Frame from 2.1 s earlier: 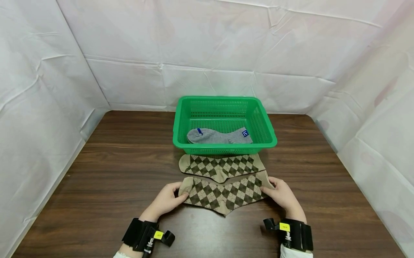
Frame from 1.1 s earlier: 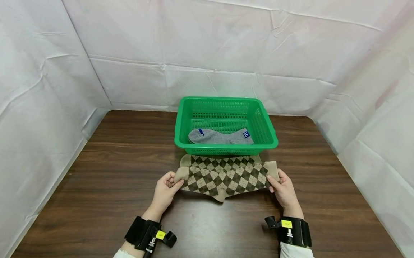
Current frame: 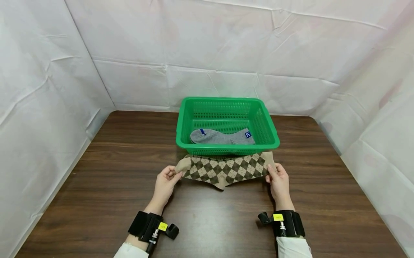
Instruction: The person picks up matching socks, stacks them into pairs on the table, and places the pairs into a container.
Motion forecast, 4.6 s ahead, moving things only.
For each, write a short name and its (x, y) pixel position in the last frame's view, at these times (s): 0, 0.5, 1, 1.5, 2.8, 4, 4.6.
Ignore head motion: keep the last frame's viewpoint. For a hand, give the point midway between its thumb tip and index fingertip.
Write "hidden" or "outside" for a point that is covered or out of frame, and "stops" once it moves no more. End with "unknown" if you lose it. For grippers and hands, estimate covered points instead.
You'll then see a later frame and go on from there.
left hand: (179, 173) (180, 169) (182, 166) (182, 164) (185, 169) (186, 165) (186, 162)
right hand: (269, 165) (270, 164) (269, 163) (268, 166) (255, 172) (265, 169) (264, 169)

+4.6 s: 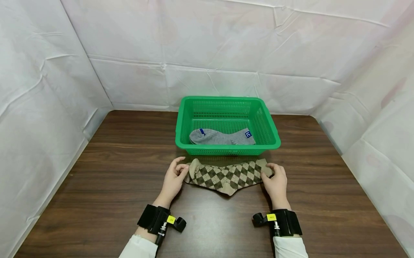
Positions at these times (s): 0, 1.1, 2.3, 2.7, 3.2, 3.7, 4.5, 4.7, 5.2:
left hand: (185, 163) (184, 168) (185, 168) (186, 169) (191, 176) (189, 176) (183, 165) (179, 161) (176, 161)

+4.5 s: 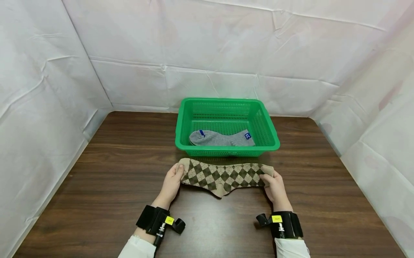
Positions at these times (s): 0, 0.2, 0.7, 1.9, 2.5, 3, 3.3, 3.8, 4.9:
left hand: (183, 166) (178, 162) (176, 162) (176, 166) (176, 170) (179, 169) (182, 170) (178, 174) (177, 166)

